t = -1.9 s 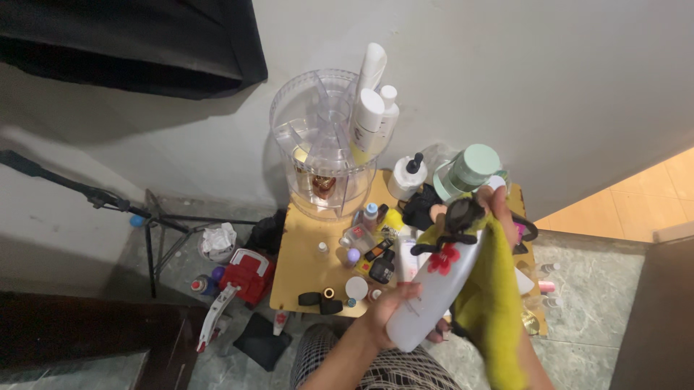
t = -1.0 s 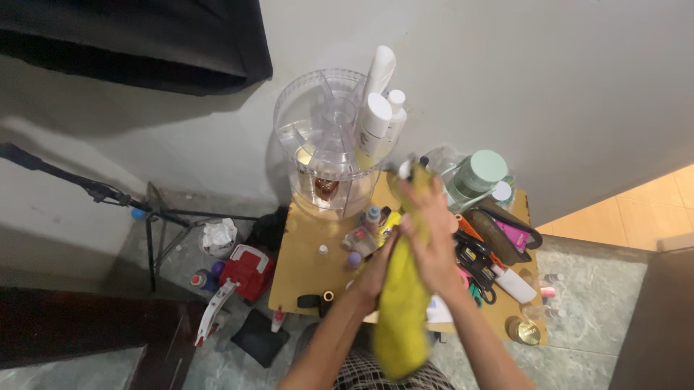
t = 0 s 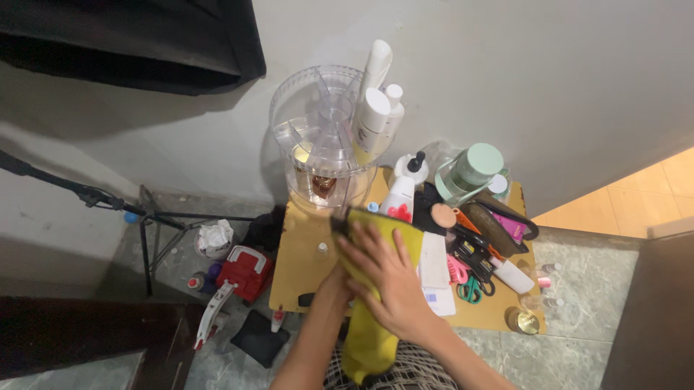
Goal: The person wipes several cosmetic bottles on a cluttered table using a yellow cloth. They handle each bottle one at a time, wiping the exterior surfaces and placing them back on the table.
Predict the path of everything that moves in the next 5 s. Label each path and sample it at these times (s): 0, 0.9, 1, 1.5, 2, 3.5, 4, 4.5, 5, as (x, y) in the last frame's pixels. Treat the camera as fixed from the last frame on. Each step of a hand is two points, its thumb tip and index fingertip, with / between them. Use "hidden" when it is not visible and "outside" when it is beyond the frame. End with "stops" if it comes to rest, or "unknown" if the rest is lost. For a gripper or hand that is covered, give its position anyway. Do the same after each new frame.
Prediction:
white bottle with red flower label: (395, 223) (385, 269) (410, 233) (416, 229) hidden (380, 203) (404, 199) (395, 261) (415, 264)
yellow cloth with dark trim: (374, 290) (398, 294) (386, 290) (386, 291) (405, 267) (407, 248) (386, 240) (420, 267) (452, 254)
left hand: (365, 233)/(387, 226) (394, 243)/(411, 236) (379, 240)/(402, 240) (372, 244)/(395, 236) (396, 243)/(413, 239) (355, 201)/(394, 197) (391, 194)/(405, 183) (407, 214)/(424, 204) (414, 224)/(435, 210)
right hand: (357, 276)/(350, 234) (394, 248)/(393, 216) (370, 284)/(363, 248) (375, 274)/(374, 236) (419, 212)/(431, 192) (403, 278)/(402, 226) (385, 267)/(380, 207) (408, 215)/(426, 175) (443, 191)/(464, 155)

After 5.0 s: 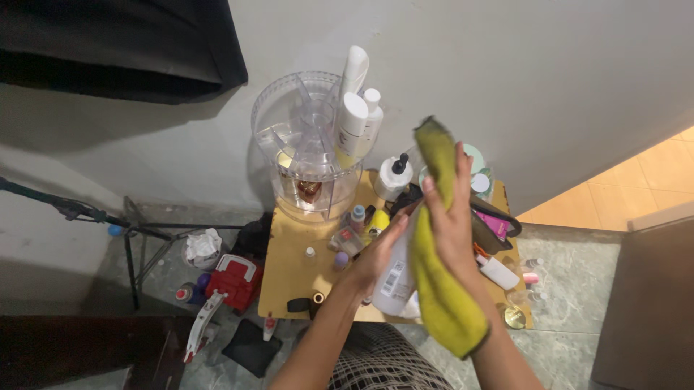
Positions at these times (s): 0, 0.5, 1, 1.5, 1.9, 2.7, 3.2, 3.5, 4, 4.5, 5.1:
white bottle with red flower label: (403, 260) (399, 266) (393, 252) (389, 262) (399, 208) (402, 205) (393, 211) (403, 258) (391, 241) (400, 213) (404, 214)
yellow cloth with dark trim: (437, 247) (424, 256) (388, 253) (413, 237) (387, 262) (382, 269) (383, 283) (431, 250) (391, 263) (382, 282) (381, 276)
left hand: (401, 220)/(421, 206) (404, 228)/(424, 214) (387, 229)/(408, 215) (388, 226)/(412, 219) (376, 212)/(399, 207) (380, 198)/(404, 191) (383, 209)/(394, 200) (408, 216)/(421, 213) (381, 208)/(402, 208) (378, 199)/(405, 198) (398, 197)/(422, 204)
right hand: (427, 185)/(446, 150) (424, 211)/(433, 172) (378, 260)/(374, 214) (395, 222)/(399, 173) (371, 261)/(361, 212) (376, 261)/(370, 214) (378, 267)/(385, 222) (433, 183)/(421, 177) (396, 236)/(400, 195) (389, 261)/(395, 217) (376, 290)/(379, 243)

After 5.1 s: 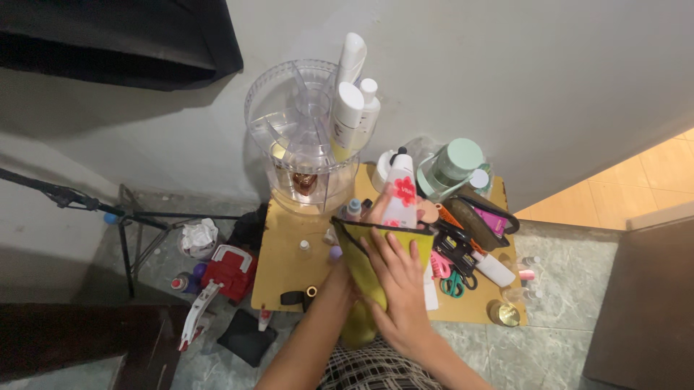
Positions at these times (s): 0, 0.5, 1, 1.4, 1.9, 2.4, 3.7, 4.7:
white bottle with red flower label: (399, 210) (417, 200) (418, 196) (412, 195) (405, 195) hidden (394, 238) (411, 214)
yellow cloth with dark trim: (373, 273) (422, 288) (393, 230) (406, 228) (399, 222) (410, 232) (412, 268) (397, 270)
left hand: (393, 193)/(417, 200) (400, 178)/(442, 182) (401, 214)/(408, 196) (396, 205)/(415, 200) (386, 217)/(406, 216) (397, 217)/(419, 221) (398, 195)/(410, 186) (396, 200)/(423, 201)
right hand: (368, 287)/(372, 240) (477, 224)/(459, 226) (390, 236)/(392, 179) (380, 191)/(402, 146) (433, 150)/(408, 163) (423, 163)/(433, 144) (412, 204)/(423, 176) (400, 240)/(418, 194)

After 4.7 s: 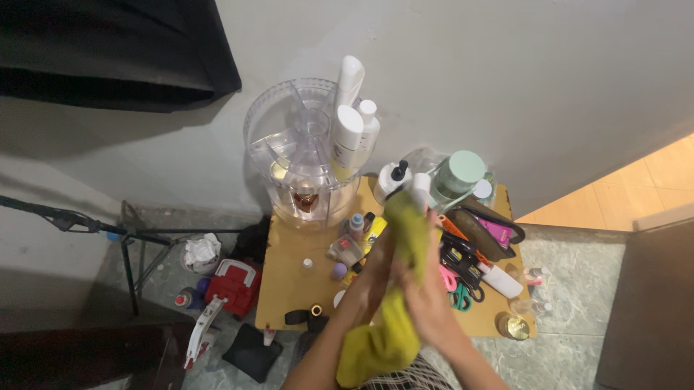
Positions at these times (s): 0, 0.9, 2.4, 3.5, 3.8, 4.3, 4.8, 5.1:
white bottle with red flower label: (410, 233) (396, 265) (389, 236) (383, 240) (391, 279) (395, 270) (385, 256) (379, 254)
yellow cloth with dark trim: (395, 295) (407, 277) (360, 304) (358, 313) (427, 282) (419, 274) (388, 283) (397, 305)
left hand: (393, 219)/(421, 219) (399, 233)/(422, 231) (381, 238)/(392, 219) (369, 234)/(394, 226) (385, 248)/(405, 235) (391, 247)/(409, 229) (369, 234)/(381, 224) (356, 230)/(367, 220)
right hand: (397, 264)/(414, 216) (412, 224)/(440, 185) (348, 318)/(354, 264) (347, 305)/(365, 255) (424, 208)/(416, 200) (432, 202)/(437, 188) (386, 249)/(417, 207) (403, 259)/(400, 243)

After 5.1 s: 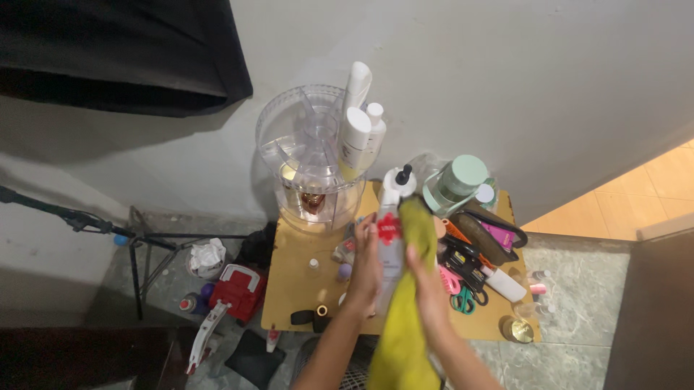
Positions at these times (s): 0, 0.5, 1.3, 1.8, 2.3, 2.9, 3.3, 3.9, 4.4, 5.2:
white bottle with red flower label: (389, 249) (396, 260) (399, 227) (392, 230) (395, 233) (388, 234) (397, 253) (395, 264) (402, 264) (387, 225)
yellow cloth with dark trim: (408, 298) (411, 283) (373, 298) (372, 312) (371, 309) (366, 310) (425, 283) (413, 288) (427, 276) (412, 301)
left hand: (367, 226)/(377, 217) (390, 229)/(406, 219) (383, 229)/(407, 228) (375, 230)/(402, 228) (379, 235)/(399, 225) (370, 227)/(393, 222) (381, 227)/(388, 216) (388, 237)/(408, 236) (396, 241)/(408, 228) (374, 218)/(351, 201)
right hand: (413, 253)/(410, 239) (420, 223)/(413, 214) (371, 272)/(386, 226) (370, 290)/(387, 240) (359, 294)/(385, 246) (360, 291)/(377, 244) (418, 211)/(415, 230) (409, 222)/(398, 235) (419, 201)/(413, 198) (459, 254)/(431, 233)

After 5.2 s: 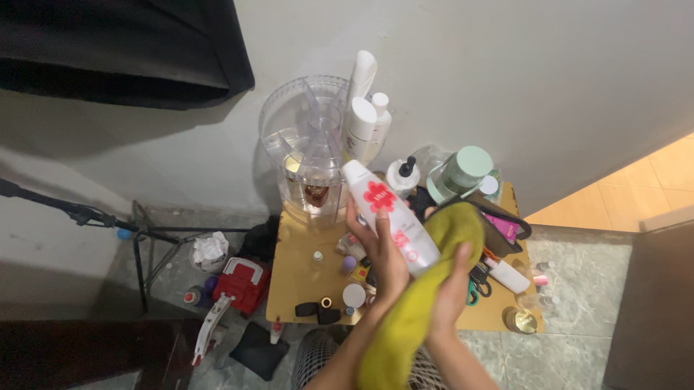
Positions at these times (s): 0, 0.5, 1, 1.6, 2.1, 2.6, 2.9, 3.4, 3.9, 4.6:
white bottle with red flower label: (393, 219) (396, 220) (405, 249) (400, 251) (407, 248) (406, 254) (398, 226) (401, 225) (396, 245) (386, 232)
yellow cloth with dark trim: (418, 295) (407, 293) (420, 280) (415, 288) (429, 266) (430, 267) (377, 300) (384, 305) (408, 278) (384, 306)
left hand: (379, 212)/(356, 194) (385, 212)/(379, 192) (395, 226)/(412, 216) (409, 239)/(397, 217) (399, 232)/(420, 235) (401, 238)/(419, 233) (376, 226)/(393, 219) (386, 221)/(407, 221) (389, 230)/(405, 216) (379, 219)/(377, 206)
right hand: (465, 248)/(436, 227) (424, 244)/(422, 239) (427, 212)/(420, 199) (428, 229)/(419, 232) (428, 194)/(417, 199) (430, 193)/(421, 189) (377, 280)/(393, 233) (387, 279)/(408, 232) (410, 227)/(432, 189) (390, 277)/(412, 231)

